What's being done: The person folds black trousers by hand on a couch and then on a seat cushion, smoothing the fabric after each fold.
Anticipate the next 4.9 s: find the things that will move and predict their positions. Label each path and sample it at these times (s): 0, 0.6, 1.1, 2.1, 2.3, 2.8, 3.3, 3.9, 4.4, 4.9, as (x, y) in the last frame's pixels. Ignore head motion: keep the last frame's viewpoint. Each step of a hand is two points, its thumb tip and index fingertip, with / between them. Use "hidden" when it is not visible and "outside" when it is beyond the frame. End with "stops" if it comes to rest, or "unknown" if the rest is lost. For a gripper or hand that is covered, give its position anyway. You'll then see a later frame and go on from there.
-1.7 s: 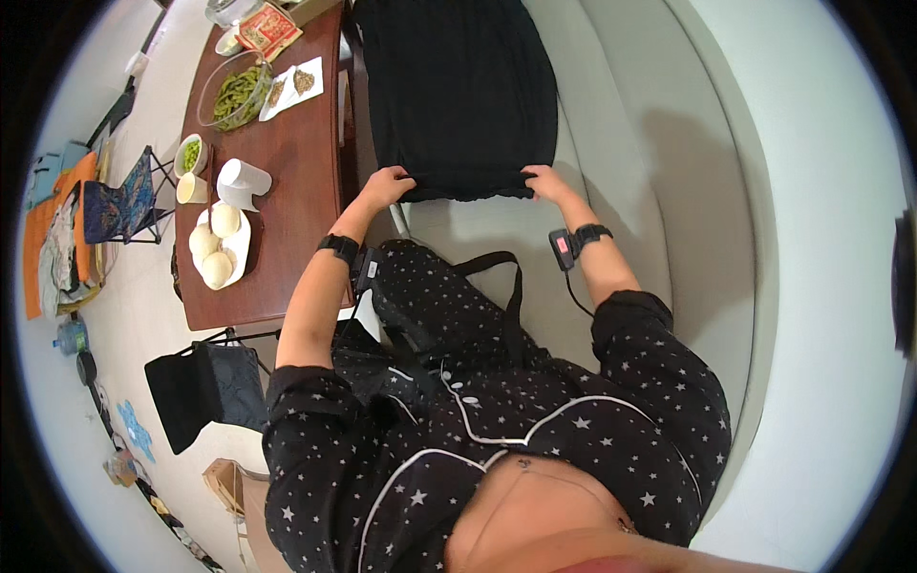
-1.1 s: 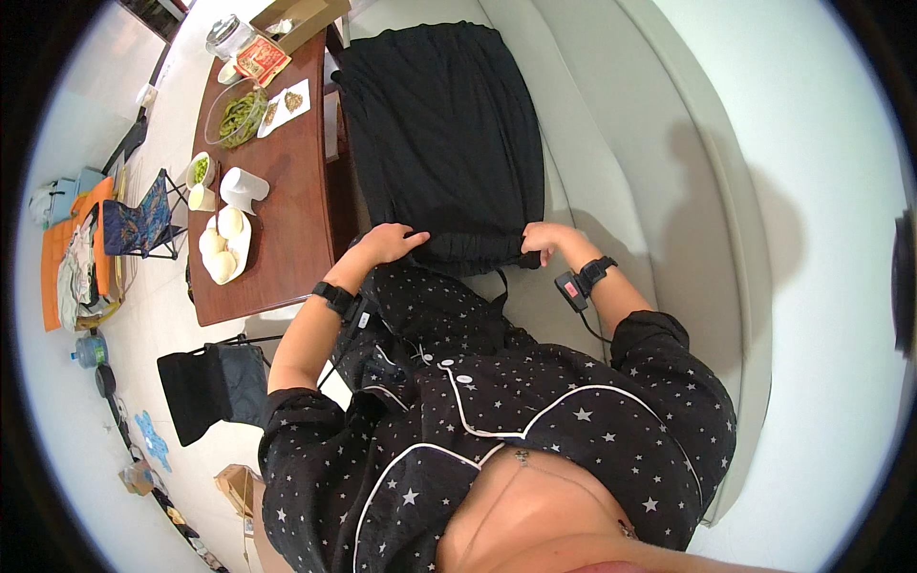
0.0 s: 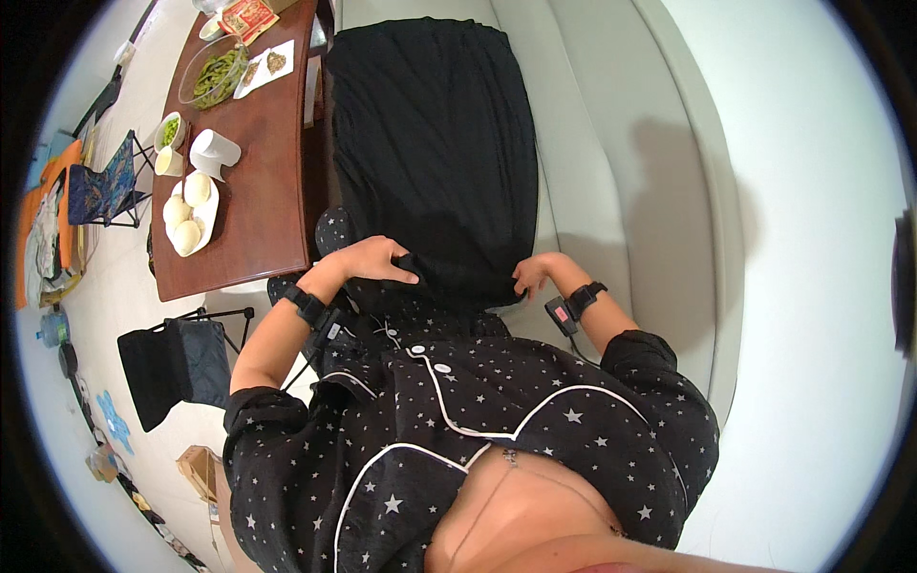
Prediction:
black trousers: (436, 160) (437, 147) (446, 152) (438, 130) (445, 107) (448, 98) (438, 99) (451, 93) (429, 110) (425, 113)
left hand: (414, 281)/(405, 270) (406, 219)/(402, 209) (439, 244)/(427, 230) (379, 205)/(382, 189) (368, 180)/(380, 165) (421, 45)/(421, 49) (396, 79)/(412, 70) (408, 108)/(409, 100) (367, 144)/(362, 156) (374, 171)/(365, 161)
right hand: (517, 294)/(522, 289) (500, 157)/(501, 148) (497, 165)/(517, 135) (516, 201)/(514, 180) (559, 158)/(555, 148) (480, 81)/(465, 79) (427, 113)/(409, 104) (437, 121)/(425, 116) (477, 138)/(475, 134) (477, 170)/(486, 161)

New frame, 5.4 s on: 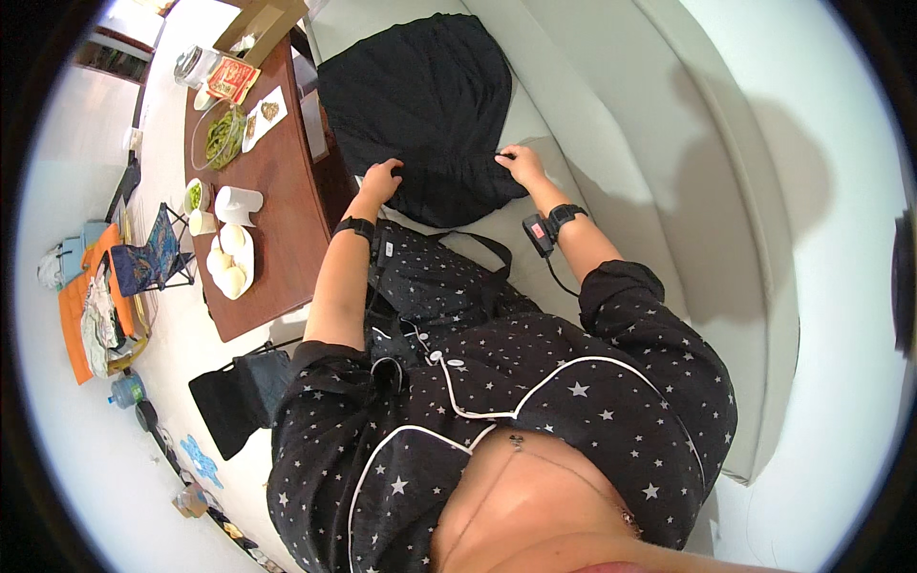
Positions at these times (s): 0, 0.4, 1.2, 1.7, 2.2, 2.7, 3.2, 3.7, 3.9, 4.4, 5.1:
black trousers: (427, 117) (427, 119) (424, 121) (427, 124) (416, 126) (409, 124) (396, 119) (393, 121) (396, 115) stops
left hand: (399, 177)/(400, 165) (403, 195)/(395, 183) (408, 181)/(397, 172) (402, 194)/(398, 187) (382, 212)/(387, 186) (397, 215)/(401, 203) (379, 195)/(389, 196) (406, 192)/(427, 191) (405, 174)/(414, 152) (416, 170)/(415, 148) (422, 178)/(416, 159)
right hand: (496, 157)/(503, 153) (506, 162)/(505, 163) (507, 158)/(511, 161) (493, 169)/(502, 162) (508, 150)/(500, 132) (516, 126)/(510, 122) (468, 112)/(473, 105) (439, 148)/(428, 128) (437, 156)/(416, 118) (433, 145)/(420, 108) (428, 161)/(434, 137)

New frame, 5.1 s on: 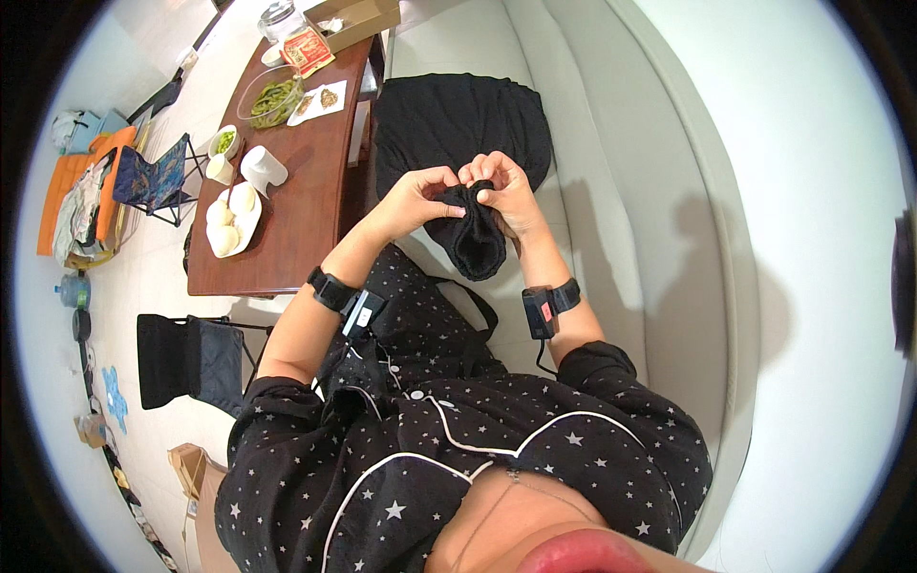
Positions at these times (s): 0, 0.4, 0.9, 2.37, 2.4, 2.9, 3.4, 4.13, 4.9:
black trousers: (464, 146) (465, 144) (467, 142) (464, 140) (467, 140) (468, 143) (464, 152) (467, 125) (521, 63)
left hand: (459, 214)/(460, 195) (458, 216)/(457, 200) (455, 239)/(479, 203) (445, 184)/(440, 170) (446, 183)/(442, 168) (439, 195)/(445, 176) (441, 208)/(444, 190) (446, 100)/(430, 83) outside
right hand: (478, 198)/(489, 180) (475, 200)/(486, 187) (474, 219)/(452, 167) (476, 191)/(494, 152) (472, 193)/(496, 145) (461, 201)/(470, 172) (471, 221)/(476, 204) (432, 182)/(453, 143) outside

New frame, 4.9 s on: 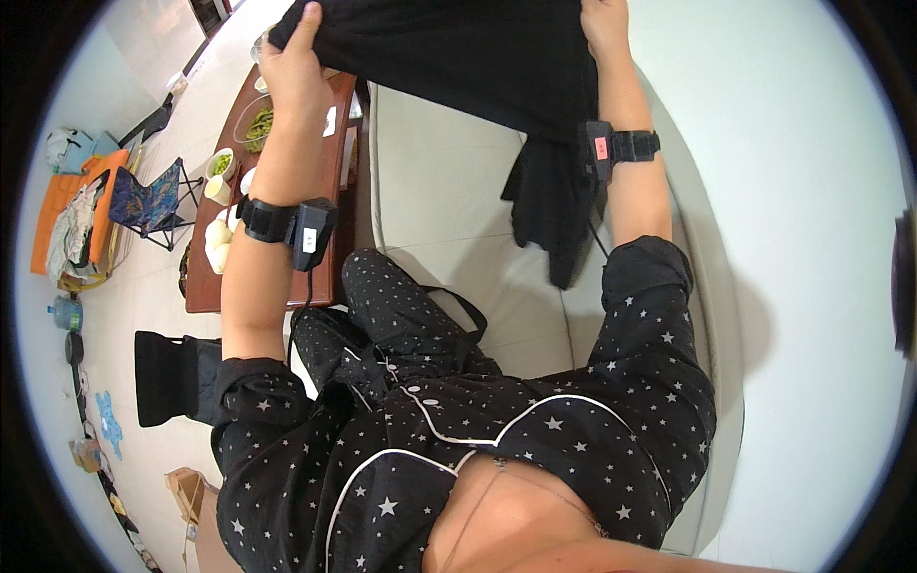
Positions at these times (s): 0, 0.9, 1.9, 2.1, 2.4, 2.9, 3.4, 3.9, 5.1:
black trousers: (494, 79) (450, 218) (469, 247) (463, 137) (443, 65) (433, 117) (439, 152) (452, 199) (461, 227)
left hand: (314, 10)/(304, 9) (423, 161)/(412, 147) (453, 244)/(450, 224) (453, 197)/(449, 178) (436, 133)/(439, 116) (435, 203)/(434, 189) (436, 237)/(437, 224) (469, 320)/(478, 306) (419, 247)/(408, 252)
right hand: outside (468, 202)/(422, 232) (436, 197)/(423, 205) (480, 78)/(470, 80) (480, 28)/(461, 34) (475, 187)/(469, 212) (468, 222)/(471, 212) (498, 302)/(502, 303) (520, 240)/(531, 237)

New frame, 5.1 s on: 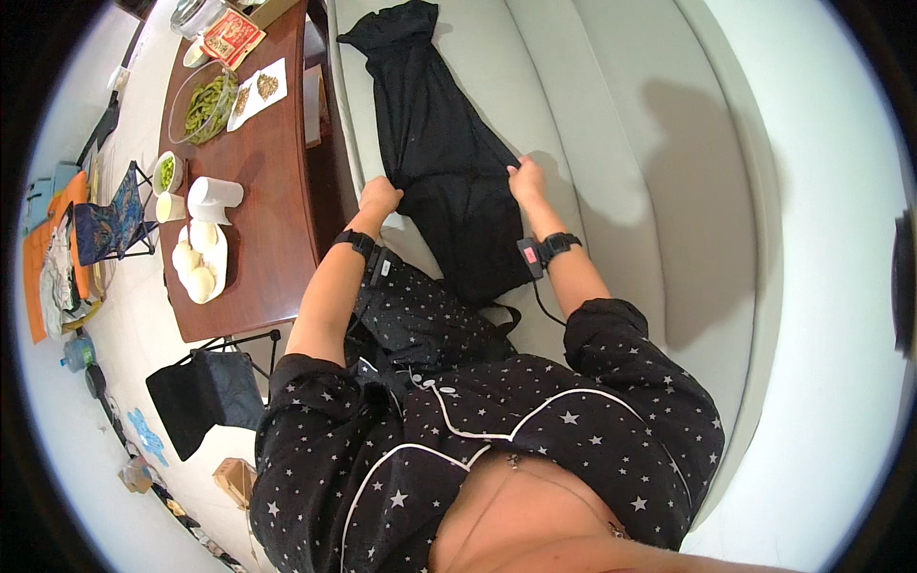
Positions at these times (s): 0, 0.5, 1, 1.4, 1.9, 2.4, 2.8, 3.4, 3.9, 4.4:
black trousers: (441, 160) (447, 163) (447, 167) (453, 167) (457, 165) (474, 142) (459, 149) (461, 182) (448, 200) (473, 197)
left hand: (398, 191)/(387, 197) (402, 147)/(381, 130) (425, 60)/(404, 47) (492, 128)/(499, 112) (403, 78)/(383, 80) (359, 21)/(366, 24) (377, 8)/(370, 14) (423, 108)/(425, 94) (452, 257)/(466, 241) (452, 261)/(462, 246)
right hand: (508, 167)/(521, 161) (510, 147)/(530, 129) unknown

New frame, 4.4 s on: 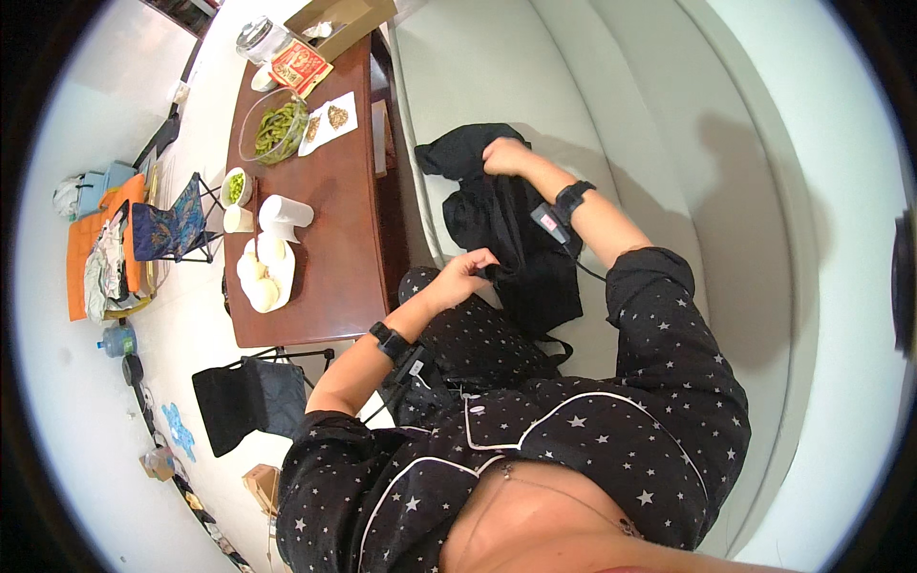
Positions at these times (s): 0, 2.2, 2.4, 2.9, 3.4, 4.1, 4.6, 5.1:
black trousers: (509, 229) (486, 107) (469, 50) (479, 168) (471, 132) (459, 164) (466, 183) (477, 154)
left hand: (489, 286)/(498, 272) (469, 123)/(470, 116) (432, 18)/(440, 21) (490, 261)/(485, 262) (444, 193)/(445, 186) (475, 224)/(485, 226) (489, 265)/(498, 278) (449, 198)/(448, 206)
right hand: (491, 167)/(490, 164) (542, 111)/(537, 114) (525, 12)/(516, 8) (534, 247)/(533, 247) (513, 168)/(510, 173) (543, 194)/(531, 198) (544, 241)/(540, 248) (544, 172)/(559, 169)

